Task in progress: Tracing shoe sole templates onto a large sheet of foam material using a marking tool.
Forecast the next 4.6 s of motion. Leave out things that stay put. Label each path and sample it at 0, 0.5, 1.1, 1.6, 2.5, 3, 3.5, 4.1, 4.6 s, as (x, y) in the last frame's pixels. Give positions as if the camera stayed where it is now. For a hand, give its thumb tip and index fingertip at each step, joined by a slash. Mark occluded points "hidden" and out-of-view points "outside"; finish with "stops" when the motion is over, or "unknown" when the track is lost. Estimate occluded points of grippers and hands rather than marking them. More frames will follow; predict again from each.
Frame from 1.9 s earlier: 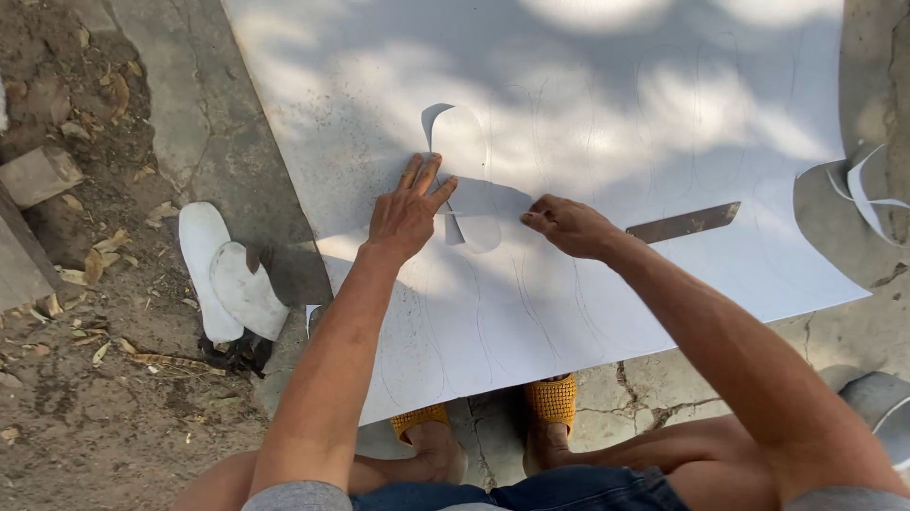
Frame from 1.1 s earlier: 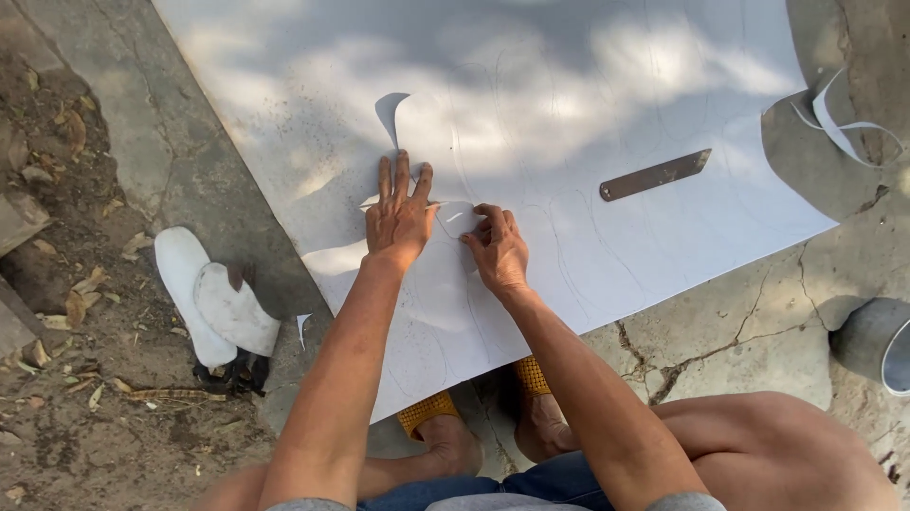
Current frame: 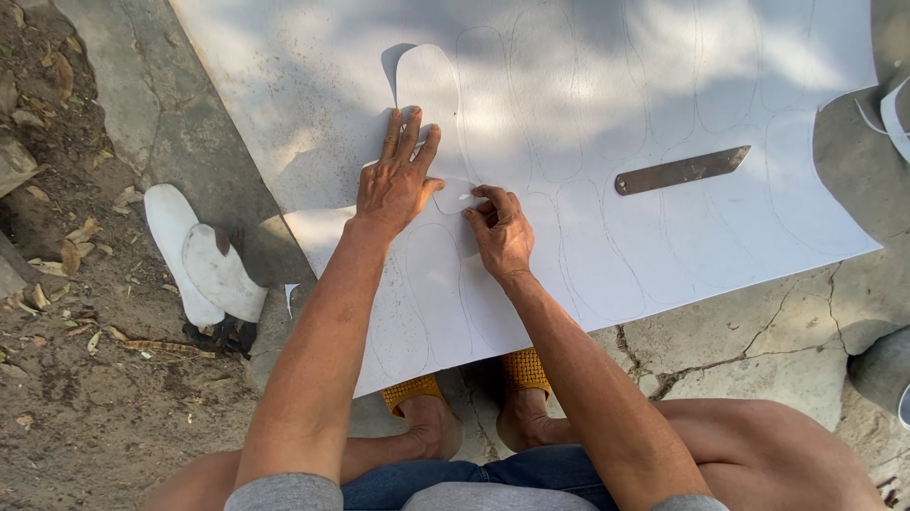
thin pen refill: hidden hidden hidden hidden hidden hidden (423, 147) (461, 179) (467, 180)
left hand: (442, 184)/(437, 130) (442, 185)/(440, 131) (445, 192)/(441, 134) (444, 196)/(440, 134) (439, 189)/(438, 133) (423, 170)/(434, 138) (413, 104)/(428, 117) (482, 183)/(476, 183) (486, 184)/(478, 186)
right hand: (468, 215)/(475, 197) (468, 213)/(475, 197) (472, 207)/(473, 195) (473, 209)/(473, 196) (458, 212)/(450, 194) (459, 211)/(438, 180) (441, 223)/(433, 182) (431, 238)/(425, 241) (429, 238)/(424, 241)

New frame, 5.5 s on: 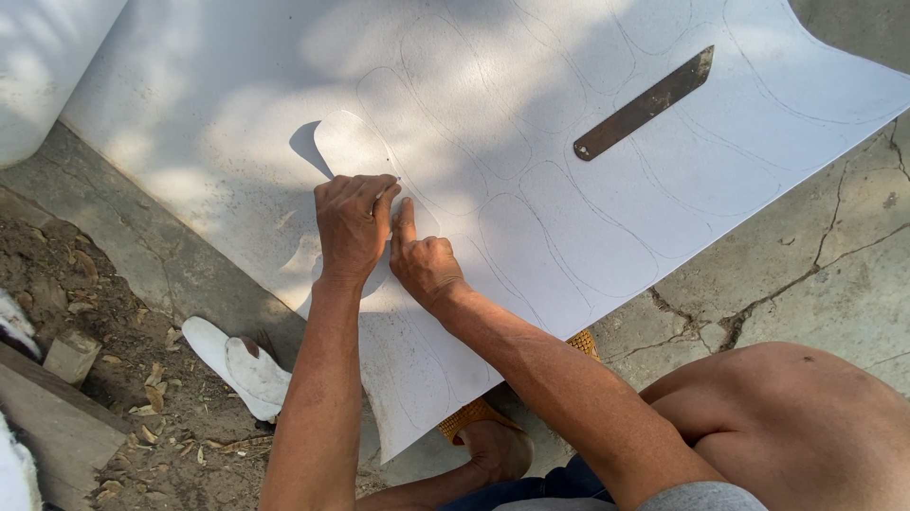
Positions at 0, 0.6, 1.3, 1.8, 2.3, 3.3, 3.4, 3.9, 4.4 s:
thin pen refill: (381, 194) (414, 220) (406, 207) (386, 180) (371, 162) (351, 127) (346, 122) (327, 109) (308, 105)
left hand: (399, 185)/(395, 184) (431, 219)/(427, 220) (423, 202)/(421, 203) (396, 172)/(397, 176) (388, 154)/(383, 163) (365, 122)/(363, 125) (359, 116)/(358, 120) (332, 101)/(339, 111) (315, 101)/(317, 105)
right hand: (421, 256)/(402, 222) (425, 273)/(422, 279) (425, 265)/(422, 270) (422, 255)/(407, 225) (406, 240)/(388, 204) (405, 228)/(374, 190) (406, 225)/(369, 180) (415, 198)/(353, 162) (406, 196)/(349, 166)

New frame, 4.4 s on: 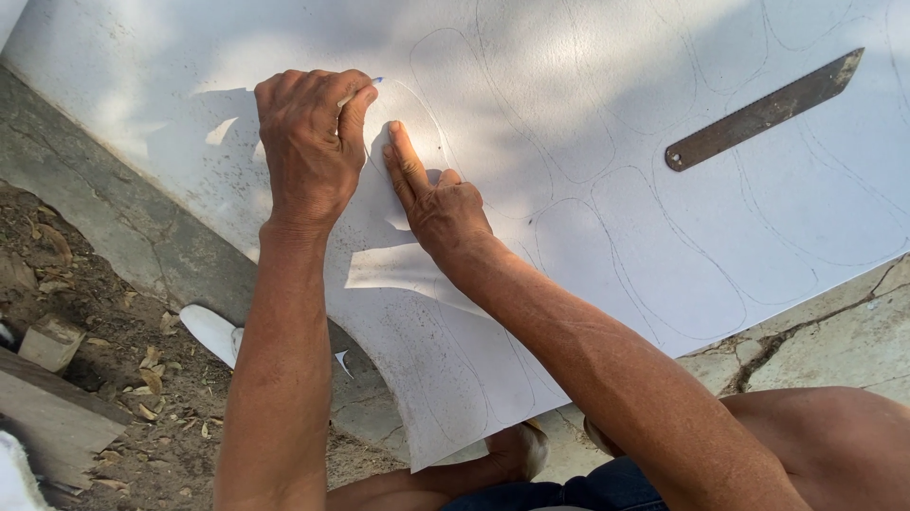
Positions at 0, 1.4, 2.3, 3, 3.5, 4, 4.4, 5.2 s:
thin pen refill: (355, 91) hidden (387, 111) (352, 104) (372, 161) (391, 215) (426, 225) (459, 264)
left hand: (366, 85)/(367, 91) (324, 101)/(342, 90) (396, 109)/(402, 112) (355, 112)/(356, 115) (351, 153)/(351, 147) (402, 214)/(396, 206) (436, 241)/(429, 232) (465, 278)/(463, 272)
right hand: (451, 192)/(386, 152) (459, 197)/(368, 145) (464, 193)/(392, 160) (460, 182)/(367, 144) (450, 200)/(370, 140) (444, 182)/(371, 138) (445, 173)/(372, 138) (454, 176)/(369, 138)

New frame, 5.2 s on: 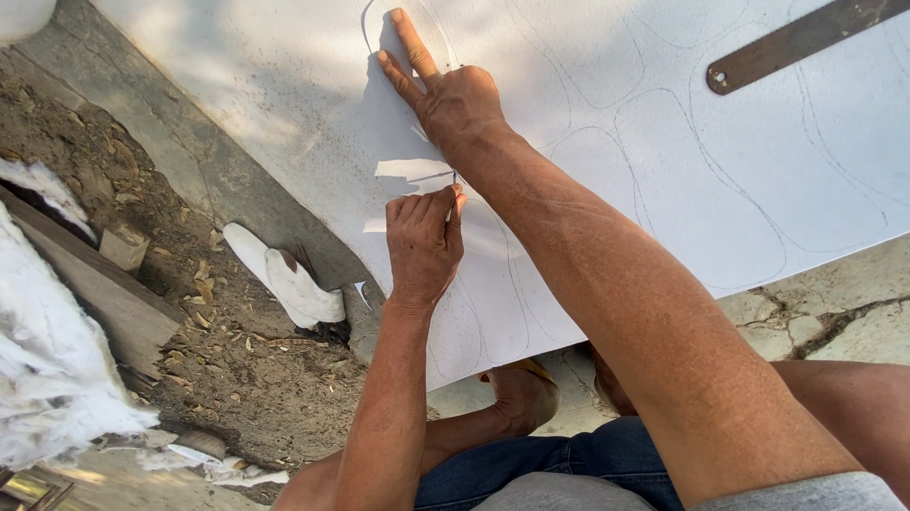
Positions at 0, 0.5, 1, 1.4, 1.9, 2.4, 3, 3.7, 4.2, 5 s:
white shoe sole template: (422, 78) (428, 91) (427, 98) (426, 101) (425, 99) (423, 96) (419, 72) (419, 68) (416, 81) (131, 22)
thin pen refill: (455, 185) (473, 201) (466, 196) (461, 193) (454, 189) (425, 162) (348, 81) (379, 24) (272, 34) (21, 57)
left hand: (460, 199)/(460, 194) (483, 200)/(483, 200) (483, 197)/(493, 197) (488, 204)/(491, 206) (454, 203)/(457, 194) (426, 166)/(425, 163) (354, 72)/(359, 76) (395, 10)/outside (390, 133)/(406, 154) (66, 32)/(51, 83)
right hand: (468, 100)/(380, 55) (469, 99)/(382, 56) (458, 104)/(382, 59) (466, 109)/(383, 59) (466, 120)/(384, 59) (468, 122)/(382, 55) (473, 124)/(382, 54) (468, 116)/(385, 64) (464, 115)/(383, 62) (487, 201)/(498, 119)

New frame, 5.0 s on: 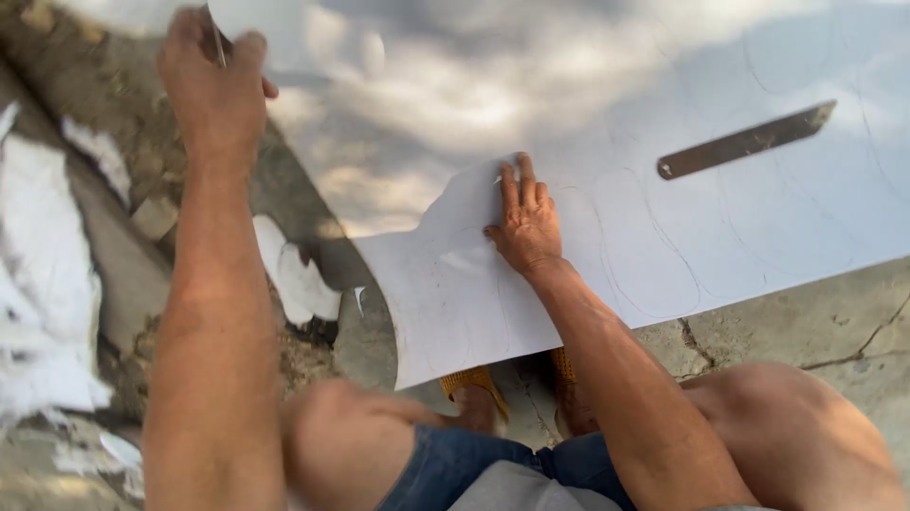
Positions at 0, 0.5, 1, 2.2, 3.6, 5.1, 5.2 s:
white shoe sole template: (291, 35) (323, 242) (294, 240) (322, 201) (459, 140) stops
thin pen refill: (218, 38) (268, 251) hidden hidden (406, 116) hidden hidden
left hand: (250, 31)/(228, 58) (284, 244)/(278, 236) (264, 242)/(262, 231) (290, 213)/(289, 198) (420, 112)/(419, 117) (463, 174)/(450, 114) (463, 176)/(449, 115)
right hand: (485, 230)/(506, 166) (495, 236)/(507, 179) (498, 275)/(503, 212) (504, 261)/(508, 233) (513, 220)/(498, 209) (534, 226)/(500, 210) (534, 222)/(499, 208)

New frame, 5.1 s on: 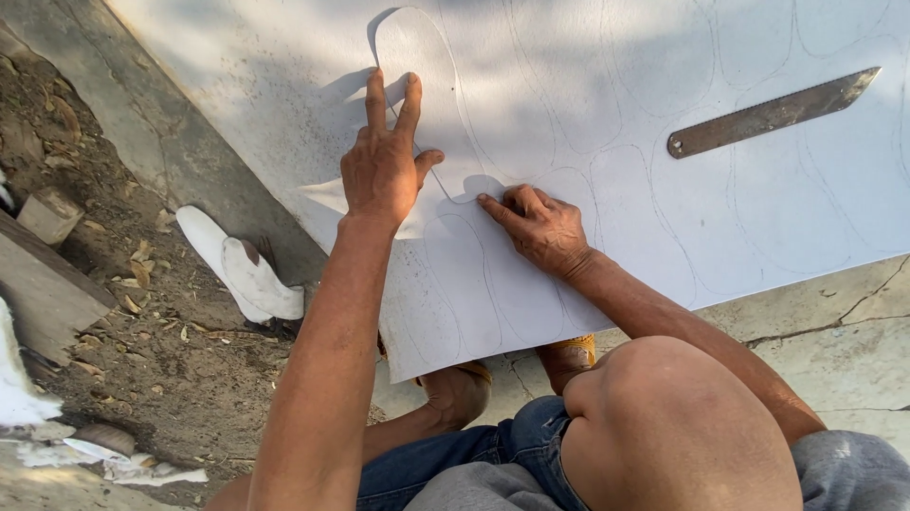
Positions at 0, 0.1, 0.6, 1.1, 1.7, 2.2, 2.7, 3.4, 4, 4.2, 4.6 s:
white shoe sole template: (434, 108) (434, 107) (434, 109) (435, 111) (423, 99) (414, 109) (409, 110) (420, 110) stops
thin pen refill: hidden hidden hidden hidden hidden hidden (300, 141) (347, 82) (372, 101) (385, 124) (403, 148)
left hand: (436, 154)/(414, 80) (436, 156)/(413, 80) (436, 153)/(412, 81) (437, 152)/(413, 82) (431, 157)/(409, 88) (424, 164)/(402, 96) (279, 120)/(320, 128) (348, 100)/(349, 84) (375, 121)/(375, 108) (390, 146)/(391, 129) (407, 168)/(409, 156)
right hand: (522, 211)/(483, 198) (521, 209)/(482, 197) (516, 210)/(482, 197) (512, 207)/(480, 196) (468, 200)/(449, 163) (453, 199)/(396, 80) (453, 200)/(387, 87) (461, 197)/(391, 92) (462, 199)/(394, 90) (464, 195)/(395, 90) (466, 156)/(397, 93)

